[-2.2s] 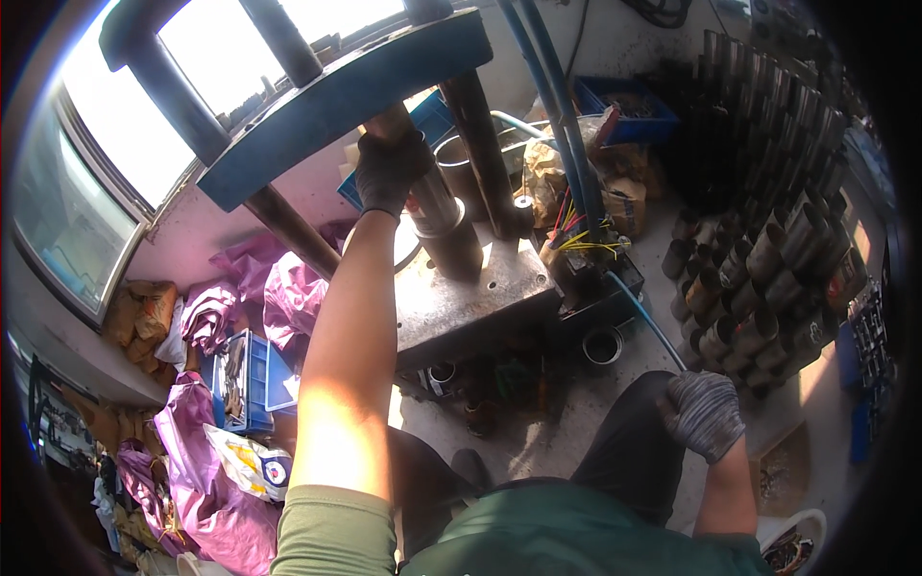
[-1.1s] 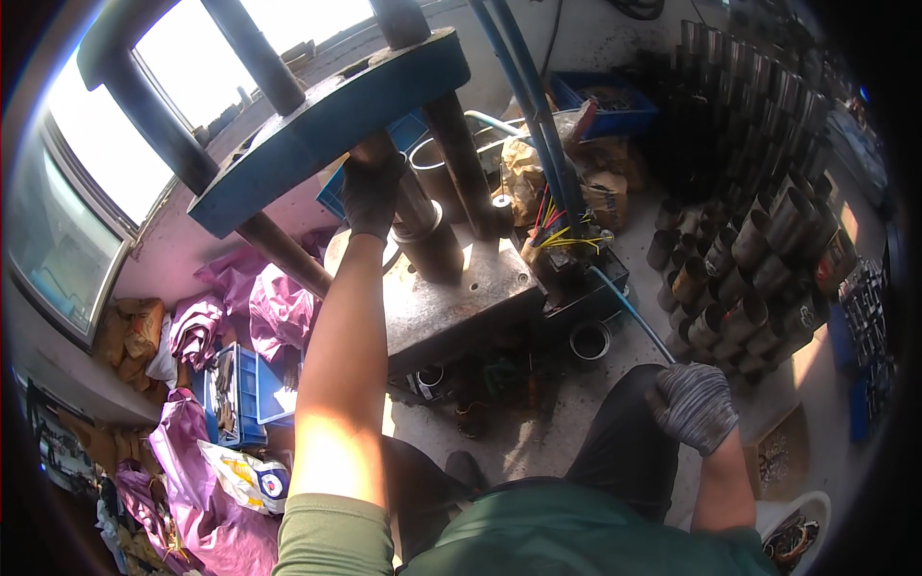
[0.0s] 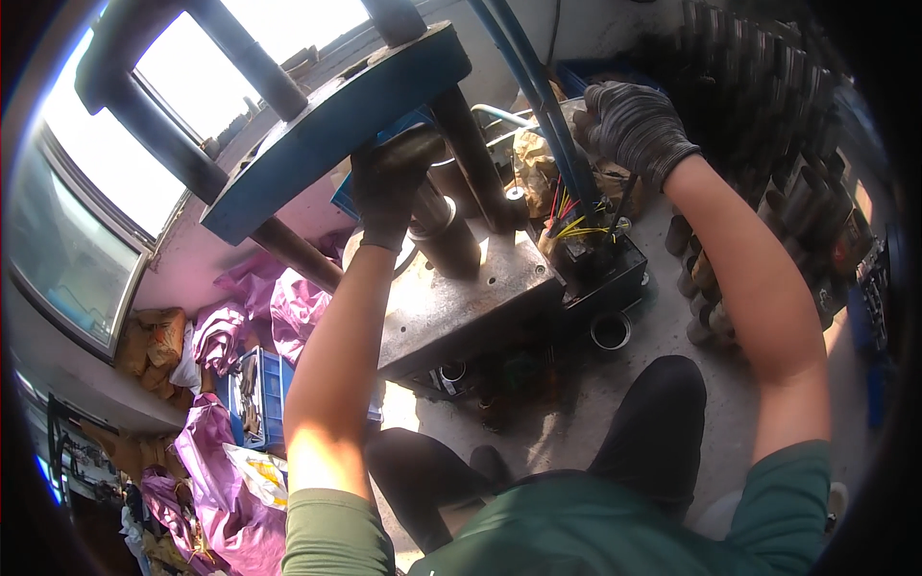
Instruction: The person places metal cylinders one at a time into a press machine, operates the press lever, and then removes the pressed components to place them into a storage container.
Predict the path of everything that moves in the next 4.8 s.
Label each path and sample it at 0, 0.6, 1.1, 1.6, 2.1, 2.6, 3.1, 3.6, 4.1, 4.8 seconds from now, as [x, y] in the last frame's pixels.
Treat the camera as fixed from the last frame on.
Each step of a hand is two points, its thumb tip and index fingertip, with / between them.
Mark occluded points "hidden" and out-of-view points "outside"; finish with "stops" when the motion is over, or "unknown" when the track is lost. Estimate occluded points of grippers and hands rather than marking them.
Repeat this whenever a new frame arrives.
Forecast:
press lever with ball knob: [627, 194] [634, 201] [625, 209] [644, 214] [656, 244] [660, 255] [665, 266] [669, 276] stops
small thin metal tube: [408, 150] [372, 307] stops
shiny steel motor casing: [426, 209] [426, 209] [408, 193] [419, 184] [384, 289] [138, 414] hidden hidden hidden hidden
wide dark steel die cylinder: [451, 249] [451, 249] [451, 249] [451, 249] [451, 249] [451, 249] [451, 249] [451, 249] [454, 241] [516, 270]
narrow thick-walled steel sleeve: hidden hidden hidden hidden [441, 207] [441, 207] [441, 207] [441, 207] [449, 205] [543, 254]
left hand: [429, 162]/[409, 141] [385, 301]/[363, 286] [428, 200]/[382, 188] [438, 177]/[396, 169] [473, 272]/[452, 228] [185, 404]/[158, 388] [366, 320]/[333, 305] [458, 295]/[446, 288] [419, 290]/[409, 289] [458, 295]/[446, 273]
right hand: [583, 115]/[605, 114] [610, 118]/[609, 102] [573, 121]/[617, 108] [633, 142]/[634, 133] [683, 201]/[690, 192] [625, 308]/[614, 281] [580, 354]/[570, 345] [499, 271]/[477, 244] [438, 240]/[424, 203] [529, 260]/[536, 225]

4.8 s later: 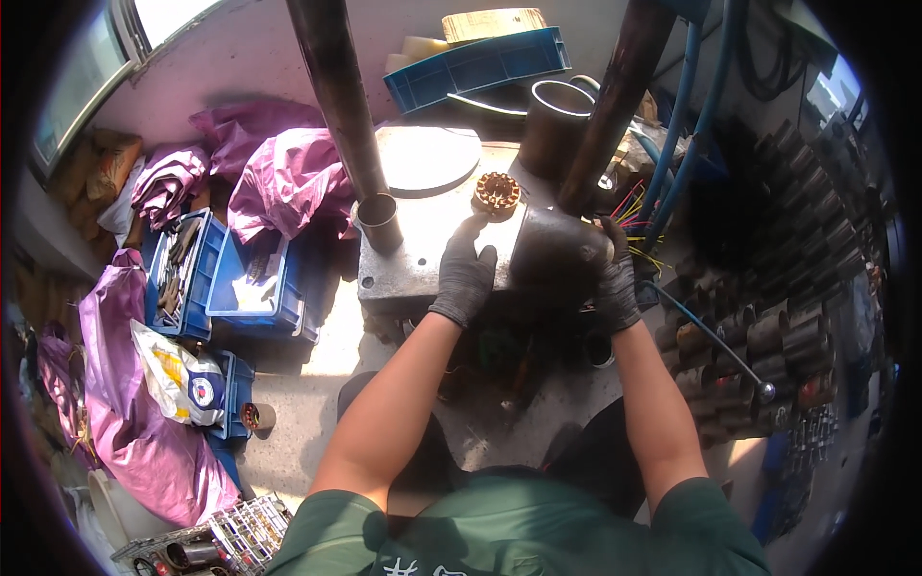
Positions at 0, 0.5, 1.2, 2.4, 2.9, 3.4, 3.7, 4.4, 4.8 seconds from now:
wide dark steel die cylinder: [555, 252] [539, 235] [509, 236] [484, 204] stops
narrow thick-walled steel sleeve: [594, 252] [584, 245] [520, 239] [589, 232] [581, 234] stops
copper-wound stator: [497, 194] [510, 196] [725, 327] [725, 327] [692, 313] [589, 306] [542, 309] [549, 310] [604, 314]
left hand: [486, 251]/[482, 220] [496, 224]/[494, 202] [499, 239]/[510, 204] [434, 168]/[416, 153] [412, 279]/[404, 260] [480, 297]/[491, 275] [528, 326]/[533, 283] [512, 309]/[521, 283] [507, 314]/[505, 292]
right hand: [582, 251]/[599, 221] [561, 241]/[594, 218] [524, 207]/[538, 204] [581, 232]/[578, 198] [598, 246]/[606, 213] [559, 288]/[556, 280] [559, 273]/[525, 280] [525, 309]/[536, 278] [518, 317]/[531, 293]

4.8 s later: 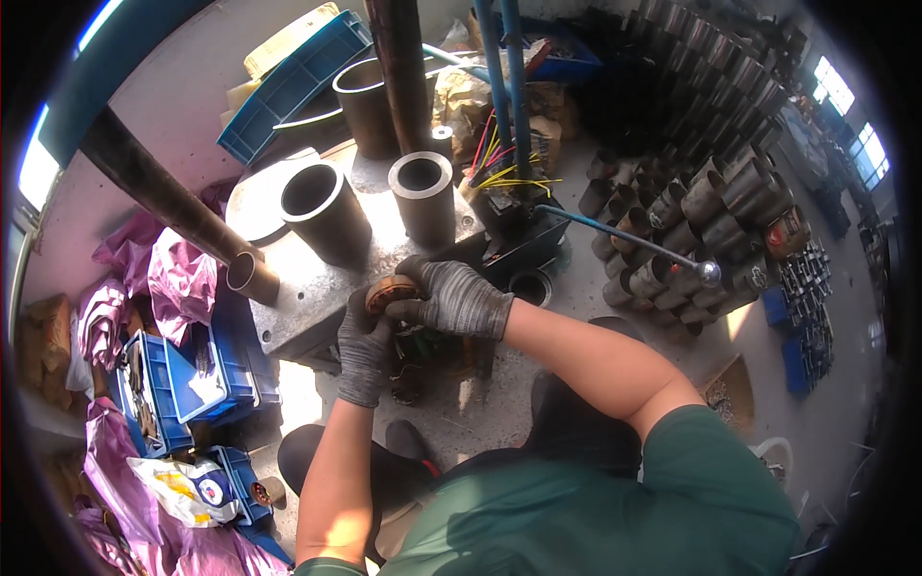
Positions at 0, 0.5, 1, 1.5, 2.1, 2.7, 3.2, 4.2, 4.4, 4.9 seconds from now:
copper-wound stator: [392, 297] [510, 321] hidden hidden hidden hidden hidden hidden hidden hidden
white plastic bucket: [771, 464] [771, 464] [771, 464] [705, 474] [747, 510] hidden hidden hidden hidden hidden
left hand: [394, 310]/[384, 289] [434, 312]/[426, 282] [443, 358]/[438, 318] [443, 376]/[439, 334] [408, 340]/[412, 319] [229, 392]/[215, 379] outside outside outside outside
right hand: [393, 311]/[404, 280] [463, 309]/[468, 278] [773, 318]/[777, 316] [810, 406]/[812, 409] [598, 282]/[595, 278] [458, 327]/[451, 310] [472, 273]/[472, 285] [495, 266]/[483, 264] [500, 268]/[486, 268] [472, 338]/[448, 337]

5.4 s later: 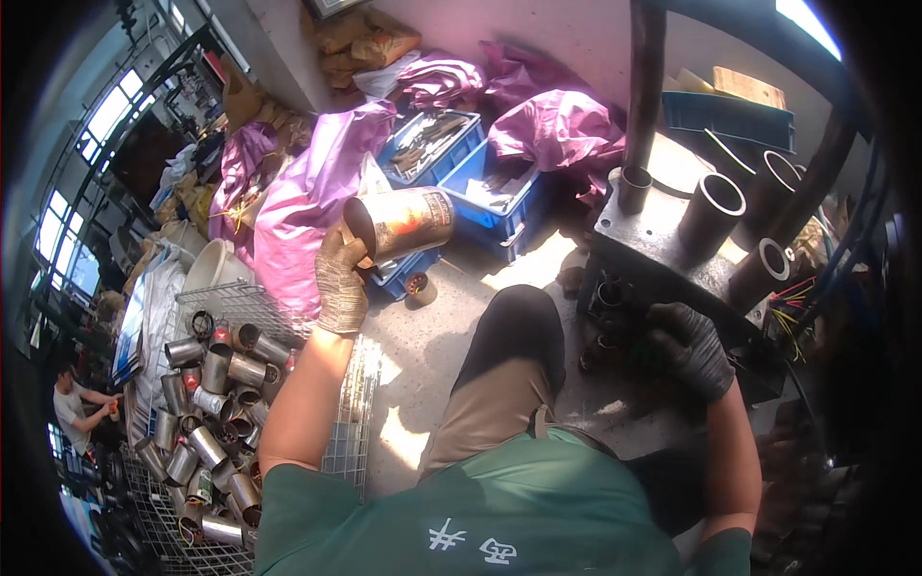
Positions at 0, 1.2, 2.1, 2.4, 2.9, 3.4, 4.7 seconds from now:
narrow thick-walled steel sleeve: [758, 274] [758, 274] [758, 274] [758, 274] [758, 274] [758, 274] [796, 160]
steel motor casing with red label: [399, 223] [714, 327] [773, 213] [759, 186] [745, 179] [737, 173] [738, 177]
left hand: [366, 241]/[374, 227] [718, 356]/[722, 292] [729, 289]/[722, 270] [729, 328]/[734, 308] [704, 364]/[714, 345] [695, 363]/[704, 351] [685, 364]/[700, 358]
right hand: [660, 339]/[656, 314] [691, 351]/[741, 316] [793, 225]/[808, 202] [767, 179]/[776, 148] [744, 163]/[754, 136] [761, 168]/[778, 148] [781, 182]/[811, 155]

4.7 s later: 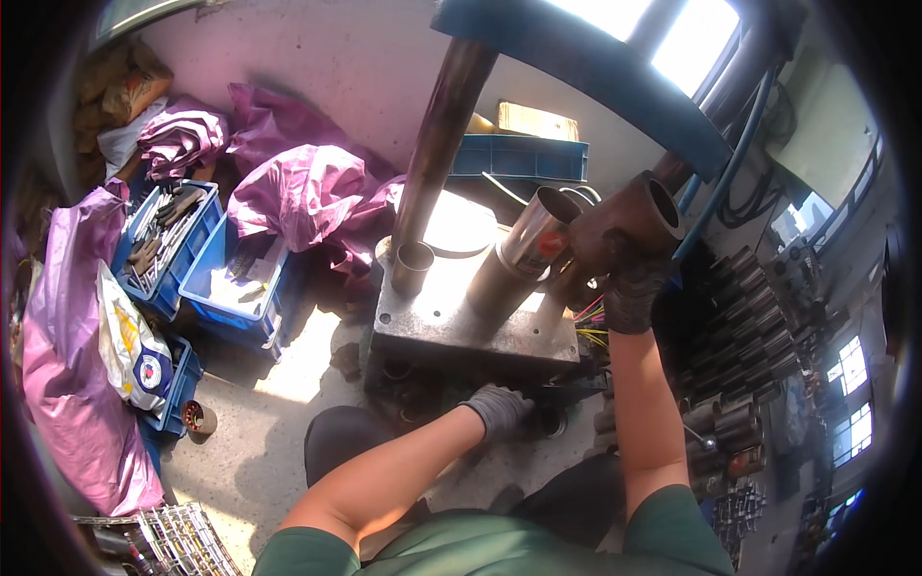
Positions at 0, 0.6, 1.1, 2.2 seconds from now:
press lever with ball knob: [689, 431] hidden hidden [690, 412]
small thin metal tube: [412, 269] [412, 269] [412, 269] [542, 180]
narrow thick-walled steel sleeve: [627, 223] [577, 172] [570, 191] [570, 191]
left hand: [510, 422]/[521, 407] [516, 421]/[517, 401] [532, 368]/[535, 345] [542, 191]/[527, 152]
right hand: [604, 246]/[634, 205] [555, 174]/[596, 155] [587, 277]/[592, 250] [654, 438]/[661, 412]

